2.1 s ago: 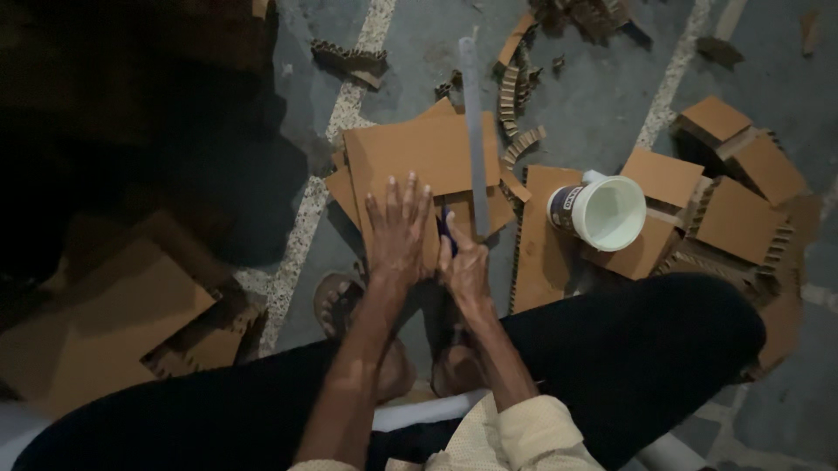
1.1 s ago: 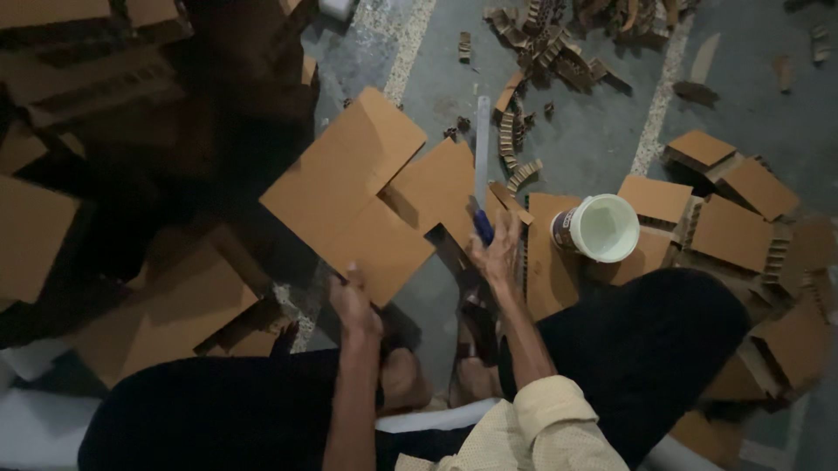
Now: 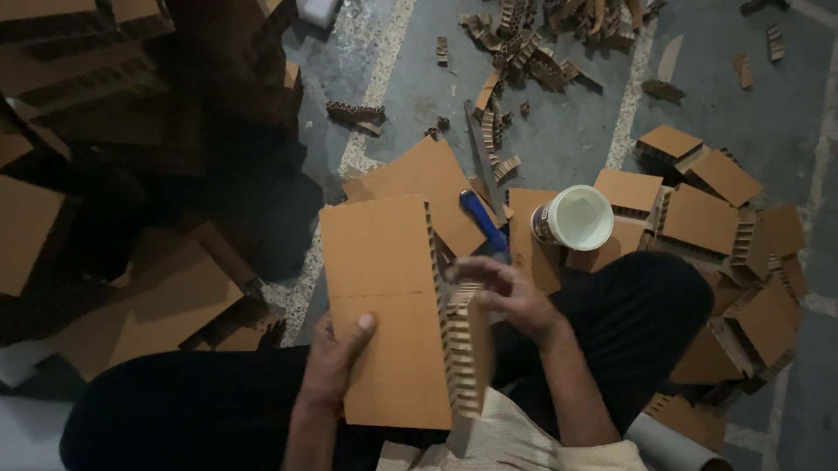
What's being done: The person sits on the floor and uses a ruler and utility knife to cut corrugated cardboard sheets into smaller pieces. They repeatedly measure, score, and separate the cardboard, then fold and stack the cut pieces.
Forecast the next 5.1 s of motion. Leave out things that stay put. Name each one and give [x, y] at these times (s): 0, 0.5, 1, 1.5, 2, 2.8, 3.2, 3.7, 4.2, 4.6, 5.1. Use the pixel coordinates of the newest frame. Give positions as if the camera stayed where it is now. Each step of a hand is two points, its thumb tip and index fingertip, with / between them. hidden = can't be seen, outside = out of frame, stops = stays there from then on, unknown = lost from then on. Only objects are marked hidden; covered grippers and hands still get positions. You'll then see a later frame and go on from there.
L-shaped honeycomb cardboard sheet: [399, 314] [414, 309] [418, 330] [415, 316] [442, 322] [438, 335] [438, 349] [423, 325] [427, 346] [416, 322] [386, 342]
left hand: [370, 319]/[377, 307] [405, 325]/[395, 302] [397, 339]/[405, 327] [411, 330]/[324, 289] [444, 367]/[433, 358] [443, 361]/[439, 342] [449, 369]/[450, 343] [409, 362]/[401, 346] [425, 378]/[423, 357] [403, 363]/[394, 345] [368, 400]/[379, 374]
right hand: [475, 304]/[457, 271] [460, 265]/[456, 247] [485, 269]/[445, 285] [442, 304]/[443, 285] [436, 338]/[423, 312] [450, 317]/[442, 280] [462, 285]/[459, 282] [471, 326]/[466, 263] [455, 289]/[457, 274] [501, 278]/[501, 250] [468, 314]/[459, 290]

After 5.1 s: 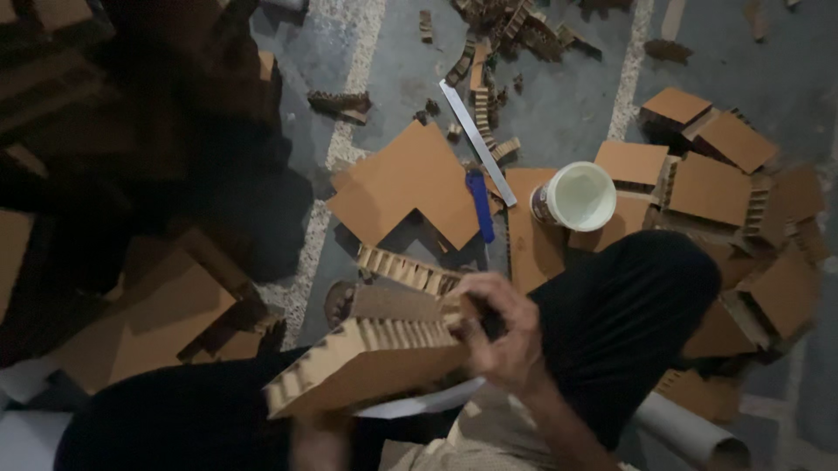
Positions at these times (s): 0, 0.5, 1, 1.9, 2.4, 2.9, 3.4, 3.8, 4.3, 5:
L-shaped honeycomb cardboard sheet: [380, 353] [368, 360] [369, 356] [348, 379] [359, 378] [354, 386] [344, 390] [373, 359] [422, 347] [417, 332]
narrow honeycomb cardboard strip: [458, 311] [455, 312] [449, 295] [461, 332] [451, 333] [457, 319] [463, 299] hidden hidden hidden
left hand: [364, 415]/[375, 386] [415, 396]/[413, 383] [414, 389]/[404, 375] [404, 422]/[403, 413] [414, 432]/[411, 417] [405, 433]/[404, 423] [400, 441]/[396, 419] [393, 400]/[391, 373] [414, 363]/[412, 338] [430, 364]/[420, 346]
right hand: [466, 320]/[454, 296] [447, 316]/[446, 306] [445, 303]/[444, 279] [458, 342]/[459, 318] [453, 343]/[449, 338] [460, 342]/[462, 336] [478, 349]/[467, 324] [511, 294]/[511, 277] [449, 292]/[443, 272] [432, 367]/[429, 330]

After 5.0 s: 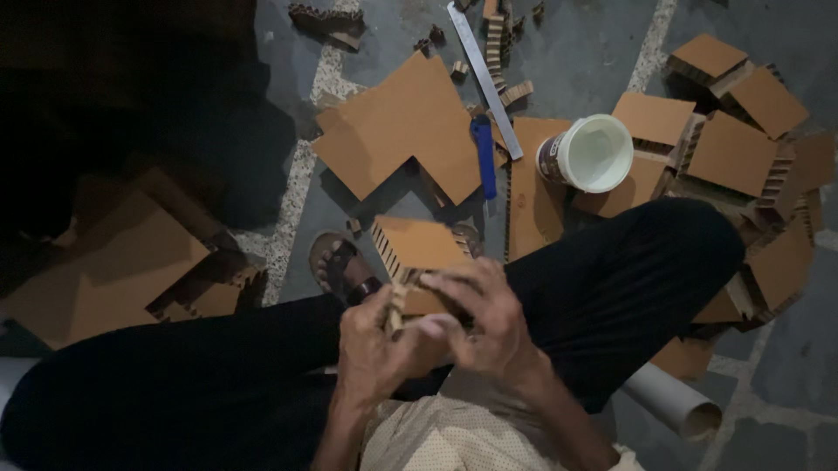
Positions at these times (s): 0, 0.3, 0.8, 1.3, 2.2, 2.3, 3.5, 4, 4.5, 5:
blue utility knife: [484, 157] [484, 157] [484, 157] [484, 157] [484, 157] [484, 157] [484, 157] [491, 161] [434, 140] [388, 88]
L-shaped honeycomb cardboard sheet: [419, 277] [413, 293] [418, 295] [413, 294] [489, 253] [529, 259] hidden hidden hidden hidden
L-shaped honeycomb cardboard sheet: [402, 127] [402, 127] [402, 127] [402, 127] [402, 127] [402, 127] [420, 119] [416, 118] [411, 116] [402, 124]
left hand: [431, 310]/[420, 291] [444, 343]/[442, 316] [448, 331]/[440, 312] [443, 331]/[441, 308] [437, 334]/[454, 258] [469, 335]/[497, 265] [384, 161]/[378, 81] [375, 169]/[377, 84] [403, 162]/[374, 80] [391, 173]/[373, 89]
right hand: [433, 315]/[434, 278] [443, 320]/[431, 282] [432, 270]/[435, 267] [460, 285]/[448, 264] [508, 275]/[493, 216] [548, 273]/[524, 198] [490, 213]/[523, 180] [480, 200]/[498, 176] [451, 174]/[460, 170] [405, 112]/[400, 89]

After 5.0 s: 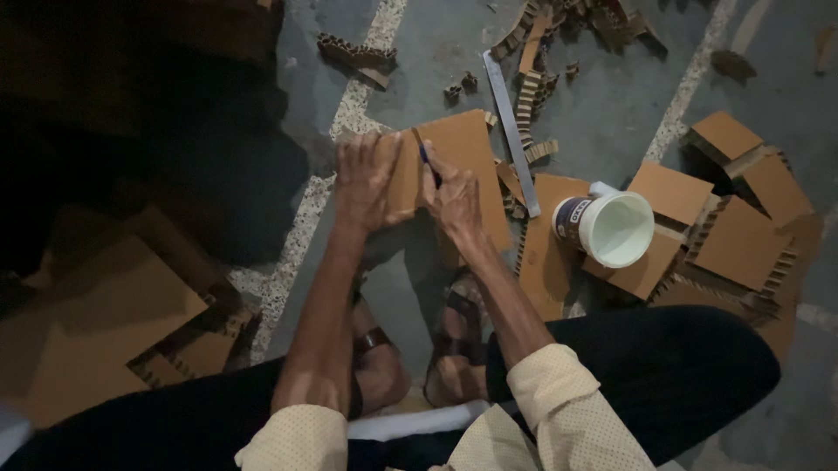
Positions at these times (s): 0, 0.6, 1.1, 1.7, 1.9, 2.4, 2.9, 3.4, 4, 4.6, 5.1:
steel ruler: [511, 133] [511, 133] [511, 133] [511, 133] [511, 133] [511, 133] [511, 133] [515, 131] [517, 143] [428, 198] [425, 195]
blue utility knife: [428, 160] [423, 159] [425, 162] [428, 178] [440, 212] [518, 245] [508, 258] [545, 210] [550, 211] [459, 285] [455, 287]
left hand: [404, 219]/[394, 136] [407, 215]/[394, 135] [408, 221]/[395, 139] [412, 222]/[393, 137] [411, 219]/[395, 135] [403, 217]/[398, 132] [396, 224]/[404, 136] [433, 226]/[399, 133] [424, 232]/[404, 134] [426, 229]/[413, 143] [423, 238]/[410, 142]
right hand: [431, 168]/[427, 143] [425, 164]/[423, 140] [427, 168]/[424, 142] [439, 180]/[425, 168] [442, 217]/[438, 195] [486, 248]/[515, 223] [489, 270]/[490, 243] [531, 222]/[542, 207] [529, 219]/[532, 232] [447, 277]/[449, 257] [444, 278]/[447, 258]

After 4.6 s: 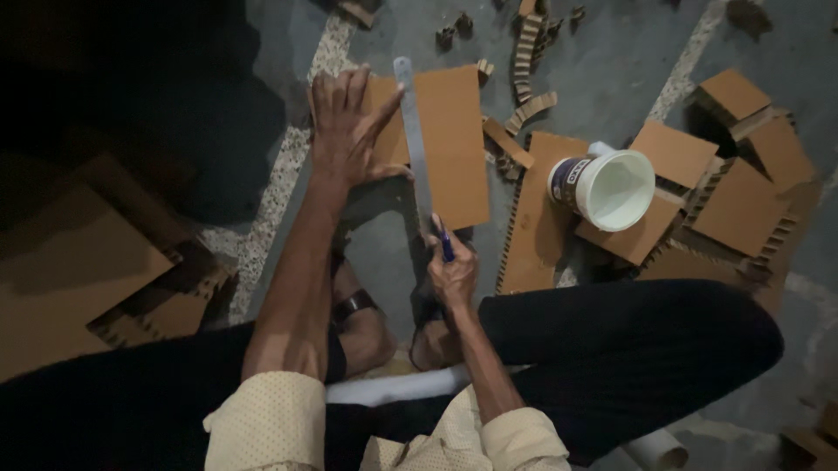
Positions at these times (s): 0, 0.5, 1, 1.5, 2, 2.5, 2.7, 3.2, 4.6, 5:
left hand: [413, 184]/[401, 87] [410, 195]/[398, 86] [409, 192]/[398, 86] [413, 192]/[392, 80] [418, 187]/[369, 74] [413, 189]/[370, 73] [411, 191]/[399, 86] [408, 181]/[403, 82] stops

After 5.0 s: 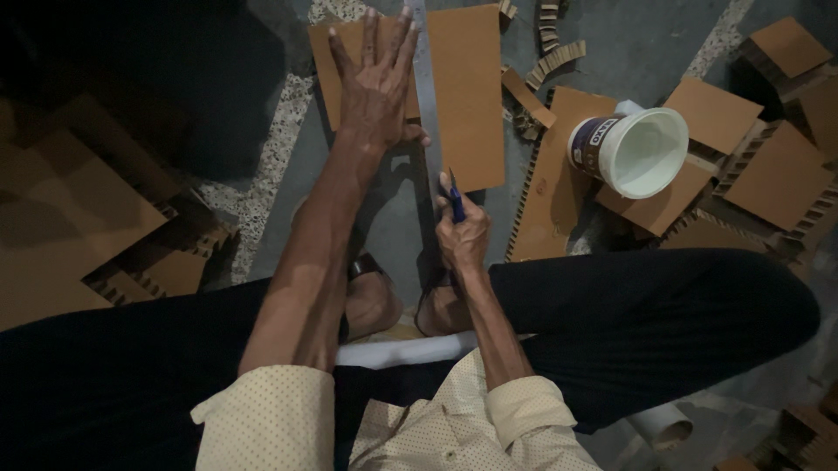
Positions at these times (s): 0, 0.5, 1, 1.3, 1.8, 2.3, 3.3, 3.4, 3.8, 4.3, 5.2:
steel ruler: [427, 99] [426, 101] [426, 100] [424, 105] [425, 95] [423, 96] [423, 90] [424, 93] [424, 96] [421, 92] [472, 92]
blue utility knife: [457, 204] [455, 205] [455, 205] [454, 205] [455, 107] [433, 51] [445, 118] [449, 155] [456, 223] [486, 229] [513, 194]
left hand: [423, 144]/[412, 23] [420, 145]/[412, 25] [422, 148]/[411, 25] [420, 147]/[411, 26] [391, 66]/[411, 5] [413, 94]/[410, 16] [418, 138]/[410, 19] [420, 124]/[413, 6] [412, 127]/[405, 18] [407, 111]/[406, 10] [404, 119]/[389, 10]
right hand: [444, 199]/[445, 174] [443, 198]/[444, 173] [441, 200]/[443, 174] [444, 199]/[443, 173] [453, 106]/[470, 67] [436, 67]/[442, 31] [447, 124]/[442, 91] [449, 160]/[444, 127] [454, 226]/[451, 201] [475, 236]/[482, 214] [494, 189]/[519, 178]

